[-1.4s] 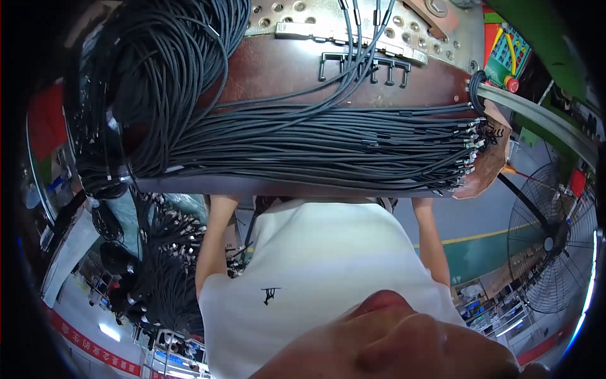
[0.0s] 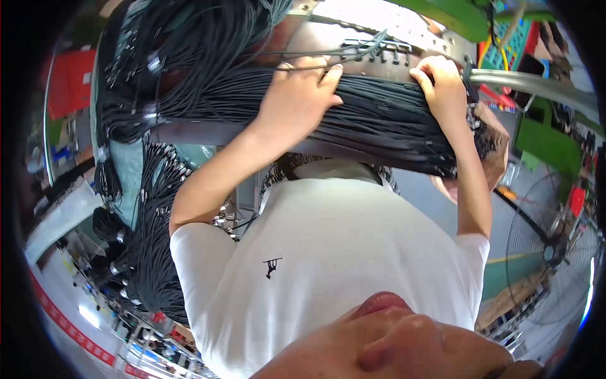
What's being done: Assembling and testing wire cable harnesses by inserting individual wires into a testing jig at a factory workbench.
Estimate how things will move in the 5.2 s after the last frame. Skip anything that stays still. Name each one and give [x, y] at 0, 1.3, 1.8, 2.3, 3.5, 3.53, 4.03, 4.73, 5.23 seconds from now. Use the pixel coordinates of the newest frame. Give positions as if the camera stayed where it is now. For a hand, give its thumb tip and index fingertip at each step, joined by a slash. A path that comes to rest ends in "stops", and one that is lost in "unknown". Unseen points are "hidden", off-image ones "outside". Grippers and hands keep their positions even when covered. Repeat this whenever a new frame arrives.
bunch of four black cables: hidden [412, 138] [367, 124] [337, 123] [346, 123] [345, 122] [360, 121] [372, 127] [382, 130]
slotted metal jig bar: [365, 30] [365, 30] [379, 74] [372, 72] [374, 71] [374, 70] [371, 70] [379, 72] [387, 71]
left hand: [337, 101]/[339, 68] [427, 127]/[425, 146] [375, 105]/[387, 121] [340, 95]/[359, 106] [351, 96]/[370, 107] [346, 93]/[365, 102] [359, 93]/[378, 112] [364, 81]/[385, 90] [375, 91]/[397, 113]
right hand: [412, 73]/[423, 66] [460, 82]/[460, 69] [407, 85]/[407, 72] [390, 84]/[394, 77] [402, 82]/[401, 72] [404, 80]/[405, 73] [391, 84]/[395, 81] [417, 89]/[414, 79] [417, 89]/[415, 77]

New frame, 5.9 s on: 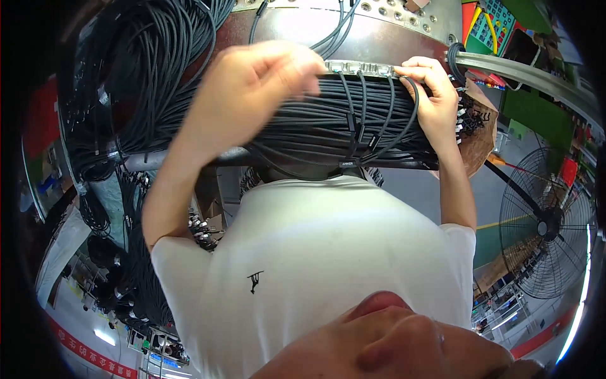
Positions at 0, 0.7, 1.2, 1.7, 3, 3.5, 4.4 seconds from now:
bunch of four black cables: [329, 43] [323, 52] [291, 55] [60, 107] hidden hidden hidden
bunch of four black cables: [358, 152] [356, 156] [356, 156] [356, 156] [308, 45] stops
slotted metal jig bar: hidden hidden hidden [293, 6] [352, 3] stops
black plastic comb-shaped runner: hidden hidden hidden [304, 1] [350, 11] stops
left hand: [306, 62]/[320, 68] outside [287, 19]/[289, 51] [41, 114]/[51, 102] outside outside outside
right hand: [403, 80]/[399, 69] outside outside [356, 12]/outside outside outside outside

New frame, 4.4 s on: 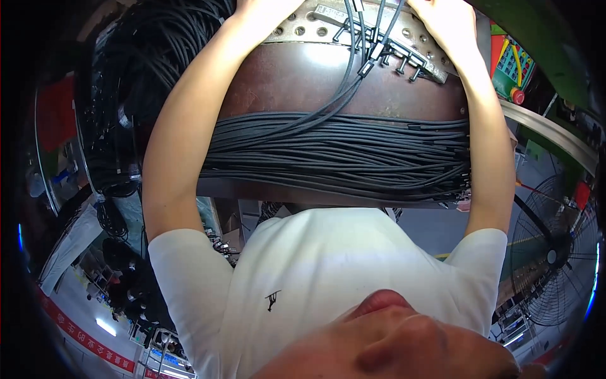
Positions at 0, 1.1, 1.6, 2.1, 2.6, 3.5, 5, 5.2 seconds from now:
bunch of four black cables: hidden hidden hidden hidden hidden [229, 125] [356, 175] [344, 183]
slotted metal jig bar: [383, 40] [383, 40] [383, 40] [383, 40] [383, 40] [383, 40] [383, 40] [399, 77]
black plastic comb-shaped runner: [381, 48] [381, 48] [381, 48] [381, 48] [381, 48] [515, 167] hidden hidden
left hand: outside outside [255, 200]/[254, 193] [245, 177]/[244, 171] [290, 221]/[294, 204] [231, 135]/[229, 128] [363, 172]/[380, 176] [355, 169]/[379, 170]
right hand: outside [413, 3]/[423, 4] [442, 191]/[445, 178] [416, 184]/[419, 172] [418, 214]/[420, 196] [500, 164]/[511, 156] [373, 156]/[354, 156] [409, 91]/[419, 74]

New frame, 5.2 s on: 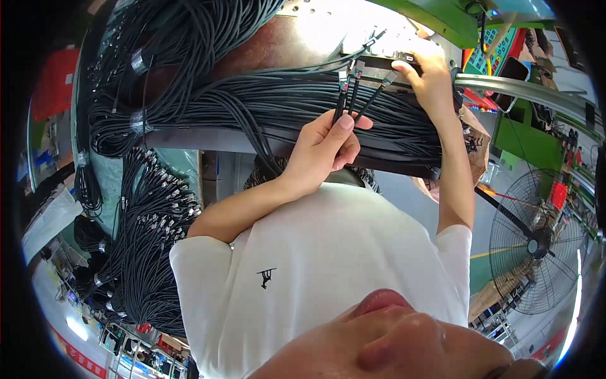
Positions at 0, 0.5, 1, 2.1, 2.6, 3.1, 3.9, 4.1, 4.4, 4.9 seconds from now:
bunch of four black cables: [336, 61] [336, 61] [336, 61] [336, 61] [336, 61] [336, 61] [336, 61] [336, 61] [336, 61] [357, 46]
bunch of four black cables: [336, 133] [345, 133] [340, 141] [349, 143] [361, 149] [372, 147] [380, 151] stops
slotted metal jig bar: [383, 57] [362, 81] [352, 82] [364, 81] [367, 82] [365, 83] [378, 85] [378, 84] [370, 84] [381, 85]
left hand: [347, 115]/[367, 125] [350, 121]/[367, 122] [348, 112]/[365, 126] [353, 101]/[374, 117] [343, 81]/[373, 91] [363, 100]/[378, 117] [350, 87]/[359, 76] [350, 90]/[357, 82] [351, 48]/[359, 36] outside
right hand: [391, 68]/[400, 57] [379, 90]/[377, 79] [368, 102]/[359, 86] [388, 90]/[384, 82] [399, 94]/[398, 88] [402, 95]/[399, 89] [408, 100]/[410, 95] [409, 99]/[410, 93] [396, 98]/[404, 95] outside

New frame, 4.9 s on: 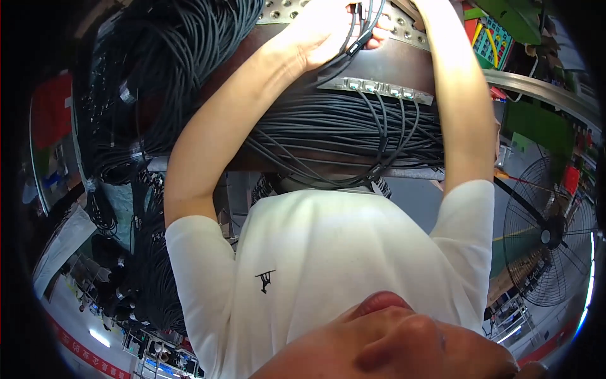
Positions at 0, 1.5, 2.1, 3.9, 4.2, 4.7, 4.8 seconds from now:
bunch of four black cables: [379, 161] [363, 155] [330, 68] [341, 67] stops
slotted metal jig bar: [377, 89] [347, 75] hidden hidden hidden hidden hidden
left hand: outside [366, 115]/[371, 124] outside outside outside unknown
right hand: outside [378, 80]/[374, 63] outside outside outside outside outside

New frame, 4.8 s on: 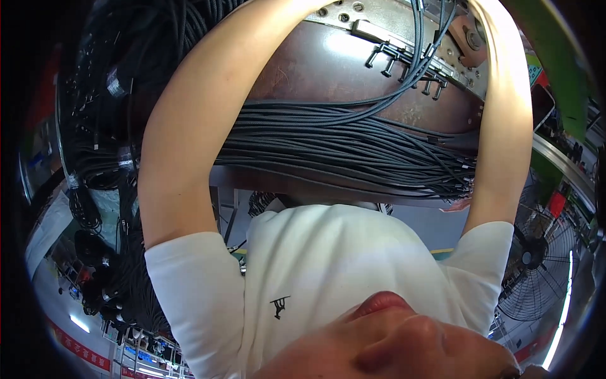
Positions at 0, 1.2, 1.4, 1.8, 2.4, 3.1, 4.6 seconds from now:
slotted metal jig bar: [409, 47] [409, 47] [409, 47] [409, 47] [409, 47] [409, 47] [411, 72]
right hand: outside [455, 10]/[460, 6] [482, 77]/[488, 63] [402, 192]/[407, 180] [408, 179]/[411, 167] [431, 82]/[452, 70] [432, 79]/[428, 61]

